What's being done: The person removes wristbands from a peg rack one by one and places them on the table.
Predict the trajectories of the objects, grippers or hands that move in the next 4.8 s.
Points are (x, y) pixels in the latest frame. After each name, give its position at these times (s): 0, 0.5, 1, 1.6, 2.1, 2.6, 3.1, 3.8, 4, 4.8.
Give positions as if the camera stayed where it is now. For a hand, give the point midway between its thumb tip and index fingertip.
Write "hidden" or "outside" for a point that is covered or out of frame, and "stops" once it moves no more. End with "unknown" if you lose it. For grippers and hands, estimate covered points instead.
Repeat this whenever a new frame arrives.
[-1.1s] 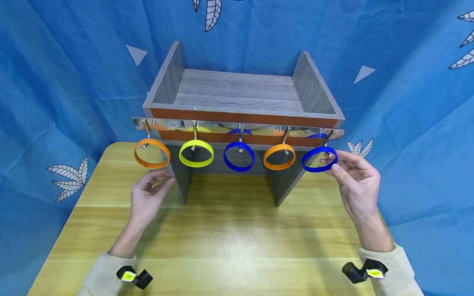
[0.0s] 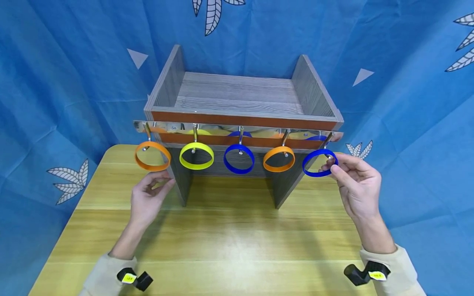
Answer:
blue wristband: (320, 163) (320, 165) (322, 165) (327, 168) (332, 178) (335, 187) (326, 197) (322, 210) (321, 213) (315, 222)
right hand: (333, 161) (334, 161) (338, 159) (343, 160) (350, 169) (351, 179) (339, 190) (332, 203) (331, 205) (323, 215)

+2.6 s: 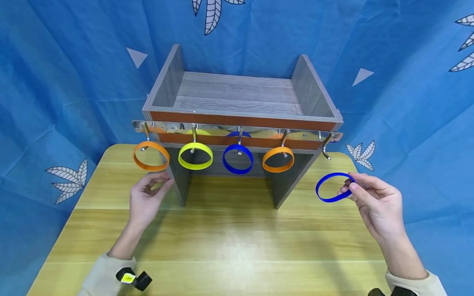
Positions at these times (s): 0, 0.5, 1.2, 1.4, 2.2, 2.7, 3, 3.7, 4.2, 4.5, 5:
blue wristband: (335, 187) (323, 199) (321, 214) (320, 217) (314, 225) (314, 226) stops
right hand: (351, 180) (339, 191) (332, 203) (331, 206) (323, 215) (320, 217) (320, 218) (324, 217) (326, 207) (325, 202) (321, 195)

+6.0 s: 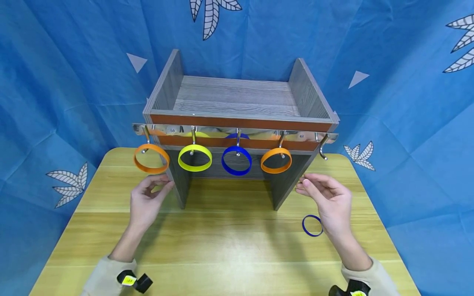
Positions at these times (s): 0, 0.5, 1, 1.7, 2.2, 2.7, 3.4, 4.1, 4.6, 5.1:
orange wristband: (276, 160) (276, 160) (276, 160) (276, 160) (274, 162) (272, 162) (273, 162) (275, 163) (281, 165) (283, 173)
right hand: (305, 179) (300, 172) (296, 166) (291, 164) (287, 163) (285, 162) (287, 162) (290, 163) (295, 165) (297, 173)

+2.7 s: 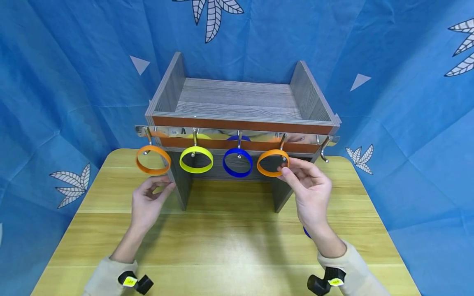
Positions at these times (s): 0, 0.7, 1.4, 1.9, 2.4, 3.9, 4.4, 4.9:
orange wristband: (273, 164) (274, 164) (276, 165) (281, 167) (284, 175) (296, 202) (295, 208) (294, 214)
right hand: (286, 164) (288, 164) (291, 165) (296, 167) (298, 175) (308, 200) (305, 205) (304, 211)

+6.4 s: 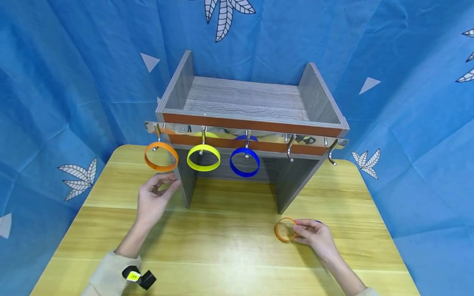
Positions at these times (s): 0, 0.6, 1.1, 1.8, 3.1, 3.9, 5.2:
right hand: (295, 224) (295, 223) (294, 224) (298, 222) (283, 201) (270, 183) (258, 166)

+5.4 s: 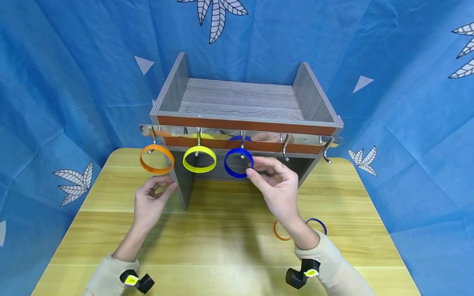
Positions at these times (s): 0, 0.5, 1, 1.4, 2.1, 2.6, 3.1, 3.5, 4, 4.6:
blue wristband: (239, 163) (237, 163) (237, 165) (236, 166) (240, 178) (244, 189) (252, 197) (256, 205) (259, 212) (259, 220)
right hand: (252, 166) (250, 166) (250, 168) (251, 168) (254, 178) (257, 187) (262, 196) (266, 202) (267, 210) (267, 216)

